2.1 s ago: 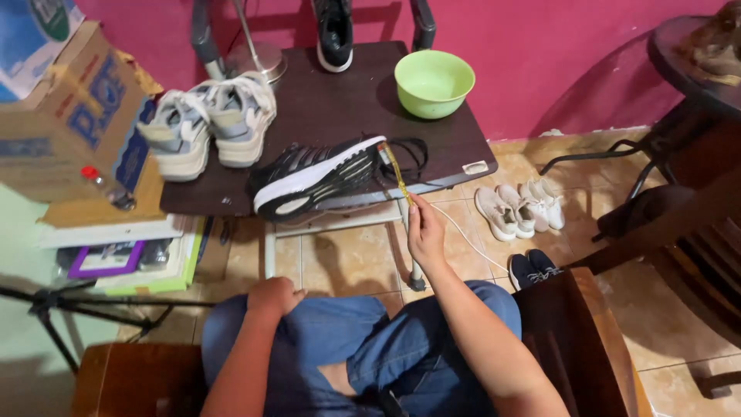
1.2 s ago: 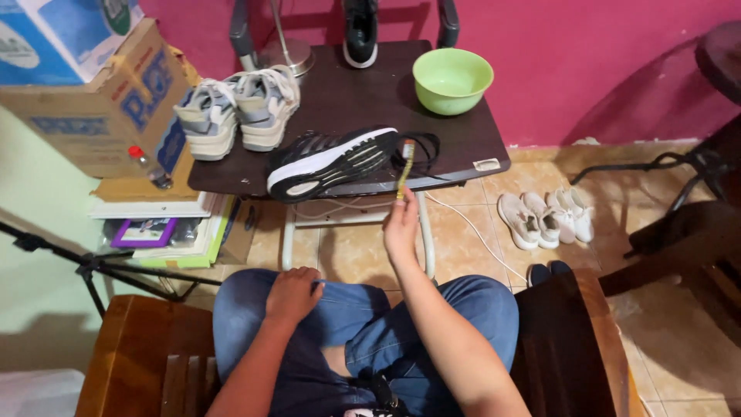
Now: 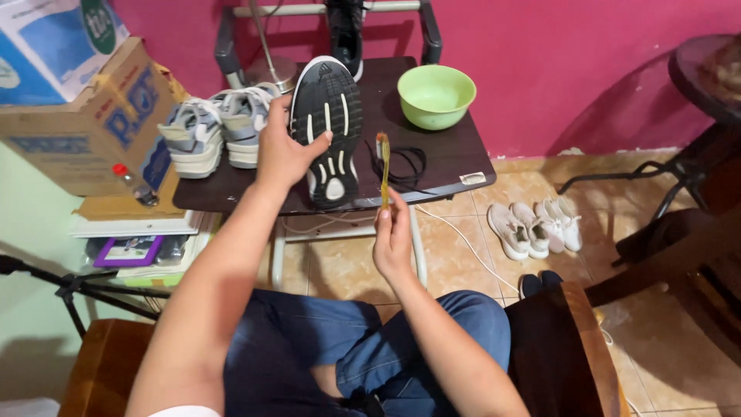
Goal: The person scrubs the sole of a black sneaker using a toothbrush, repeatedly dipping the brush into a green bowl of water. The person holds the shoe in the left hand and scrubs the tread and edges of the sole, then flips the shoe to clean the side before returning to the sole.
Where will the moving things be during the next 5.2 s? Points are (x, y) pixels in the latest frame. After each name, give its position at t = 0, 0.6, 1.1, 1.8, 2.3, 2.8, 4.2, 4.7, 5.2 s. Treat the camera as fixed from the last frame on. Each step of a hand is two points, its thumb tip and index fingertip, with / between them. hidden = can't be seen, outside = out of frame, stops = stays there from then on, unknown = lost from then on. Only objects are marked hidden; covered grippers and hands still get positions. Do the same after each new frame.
black sneaker with white midsole: (326, 132) (315, 143) (315, 141) (315, 140) (320, 139) stops
yellow toothbrush: (384, 171) (335, 121) (315, 124) (302, 123) (333, 109) (339, 104) (340, 110) (347, 97) (339, 117)
left hand: (329, 132)/(298, 95) (320, 153)/(277, 117) (318, 150)/(279, 115) (320, 150)/(279, 114) (321, 142)/(287, 105) (323, 142)/(290, 101) (324, 146)/(297, 108) stops
right hand: (387, 212)/(389, 189) (353, 159)/(347, 134) (334, 158)/(322, 134) (336, 163)/(320, 141) (363, 146)/(346, 119) (378, 138)/(356, 112) (391, 133)/(359, 113) (391, 124)/(368, 102) (389, 135)/(362, 120)

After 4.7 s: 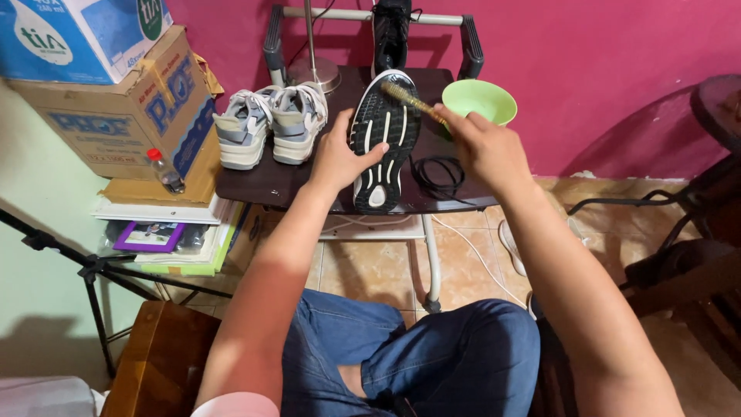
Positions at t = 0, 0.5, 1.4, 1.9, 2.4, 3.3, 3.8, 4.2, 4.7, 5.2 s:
yellow toothbrush: (418, 104) (408, 122) (414, 129) (433, 106) (429, 127) (445, 120) (441, 117) (447, 115) (445, 108) (450, 100)
left hand: (385, 148)/(359, 110) (385, 148)/(358, 113) (389, 152)/(364, 116) (388, 151)/(362, 116) (388, 153)/(366, 117) (389, 157)/(370, 119) (387, 157)/(370, 119) (387, 158)/(371, 124) (382, 160)/(369, 124) (380, 163)/(366, 128)
right hand: (457, 133)/(439, 110) (454, 143)/(431, 127) (459, 144)/(439, 131) (475, 129)/(457, 114) (474, 139)/(456, 129) (492, 138)/(473, 124) (489, 137)/(471, 121) (490, 138)/(473, 119) (486, 123)/(472, 106) (492, 112)/(480, 98)

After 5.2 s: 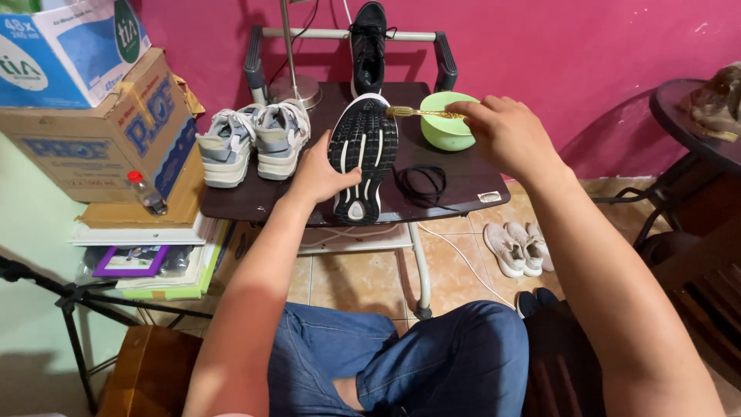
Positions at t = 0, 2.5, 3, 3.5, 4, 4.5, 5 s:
black sneaker with white midsole: (362, 158) (356, 141) (363, 146) (360, 145) stops
yellow toothbrush: (426, 112) hidden (463, 114) (467, 109) (473, 99) (408, 119) (406, 122)
left hand: (363, 175)/(347, 141) (352, 154)/(333, 127) (364, 167)/(341, 132) (358, 165)/(338, 133) (353, 162)/(336, 127) (356, 156)/(330, 95) (357, 157)/(333, 96)
right hand: (467, 122)/(454, 110) (505, 197)/(502, 202) (482, 119)/(479, 119) (483, 122)/(483, 114) (490, 126)/(491, 117) (449, 119)/(430, 115) (448, 124)/(427, 120)

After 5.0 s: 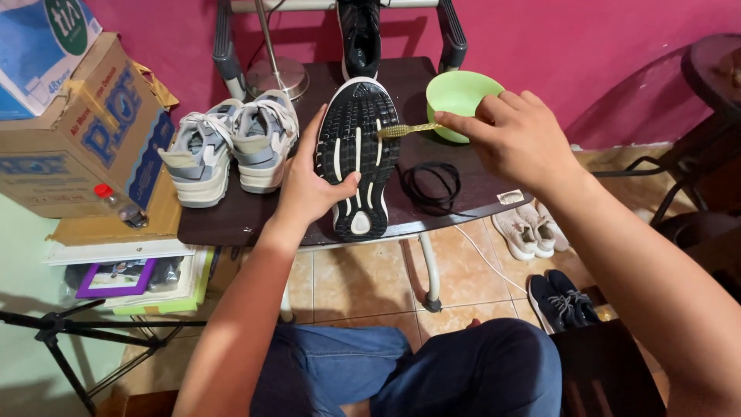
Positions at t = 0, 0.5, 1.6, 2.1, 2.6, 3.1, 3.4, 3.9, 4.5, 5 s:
yellow toothbrush: (417, 127) (427, 130) (439, 112) (430, 144) (431, 134) (422, 162) (424, 157) (417, 162) (424, 165) (420, 147)
right hand: (471, 128)/(444, 124) (482, 132)/(449, 128) (494, 128)/(466, 121) (487, 146)/(460, 140) (481, 139)/(453, 130) (475, 162)/(446, 153) (472, 166)/(446, 154) (461, 169)/(435, 156) (455, 183)/(437, 164) (458, 169)/(433, 150)

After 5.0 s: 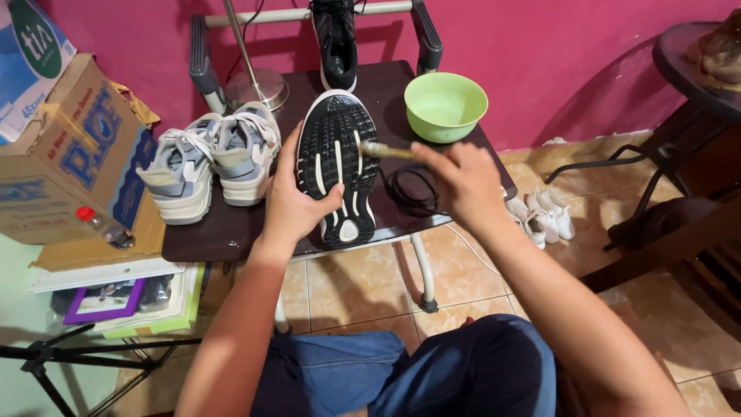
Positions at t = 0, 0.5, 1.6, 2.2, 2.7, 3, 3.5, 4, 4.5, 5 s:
black sneaker with white midsole: (339, 166) (344, 170) (342, 167) (343, 168) (348, 167) (345, 167) (338, 166) (343, 164) (357, 167) (356, 169)
yellow toothbrush: (396, 152) (386, 157) (394, 146) (394, 151) (374, 155) (374, 165) (383, 165) (383, 176) (389, 132) (382, 145)
left hand: (338, 187)/(296, 119) (343, 193)/(306, 122) (343, 191)/(302, 119) (344, 194)/(304, 123) (346, 190)/(306, 121) (341, 188)/(299, 120) (339, 185)/(296, 118) (345, 186)/(301, 118) (360, 196)/(324, 120) (356, 194)/(321, 123)
right hand: (436, 170)/(409, 154) (439, 151)/(412, 147) (445, 156)/(421, 148) (440, 154)/(414, 144) (426, 156)/(400, 147) (423, 163)/(398, 156) (426, 166)/(404, 158) (427, 173)/(404, 167) (440, 140)/(408, 133) (436, 150)/(404, 146)

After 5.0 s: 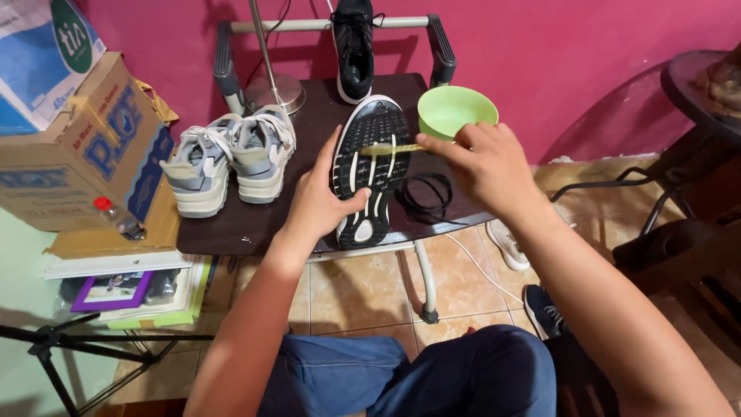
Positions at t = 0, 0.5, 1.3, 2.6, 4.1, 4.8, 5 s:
yellow toothbrush: (397, 148) (407, 145) (398, 160) (411, 158) (387, 177) (380, 172) (388, 158)
left hand: (369, 195)/(340, 126) (374, 205)/(344, 153) (368, 207)/(347, 160) (372, 206)/(351, 161) (370, 196)/(348, 155) stops
right hand: (448, 156)/(418, 150) (455, 154)/(424, 148) (444, 169)/(413, 161) (451, 164)/(429, 156) (431, 174)/(408, 168) (428, 168)/(400, 161) (433, 166)/(407, 157)

